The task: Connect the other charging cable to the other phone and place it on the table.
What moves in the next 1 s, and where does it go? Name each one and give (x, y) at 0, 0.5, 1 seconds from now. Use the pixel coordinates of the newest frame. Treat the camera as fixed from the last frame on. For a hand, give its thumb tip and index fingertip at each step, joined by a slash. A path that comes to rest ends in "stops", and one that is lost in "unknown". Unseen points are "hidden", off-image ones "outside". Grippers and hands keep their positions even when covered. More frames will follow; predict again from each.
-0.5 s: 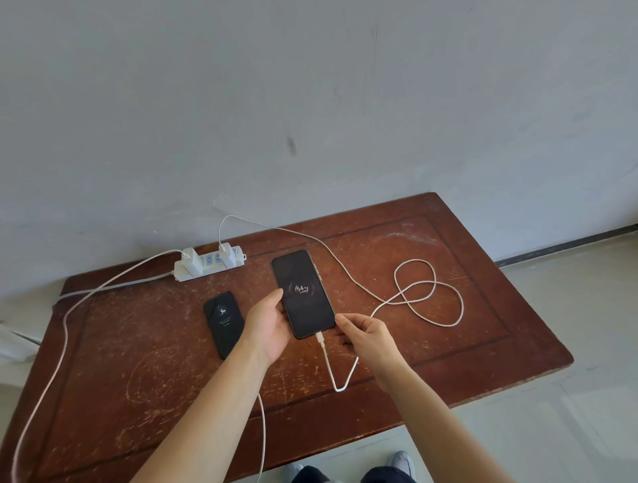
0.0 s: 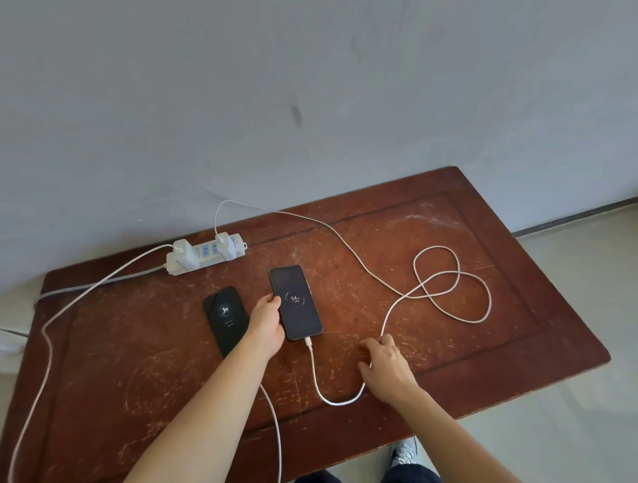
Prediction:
black smartphone with light-colored edges: (296, 302) (294, 298) (315, 295)
left hand: (280, 299)/(283, 293) (277, 291)/(288, 292) (291, 287)/(298, 294)
right hand: (361, 361)/(362, 342) (352, 337)/(348, 325) (348, 326)/(339, 307)

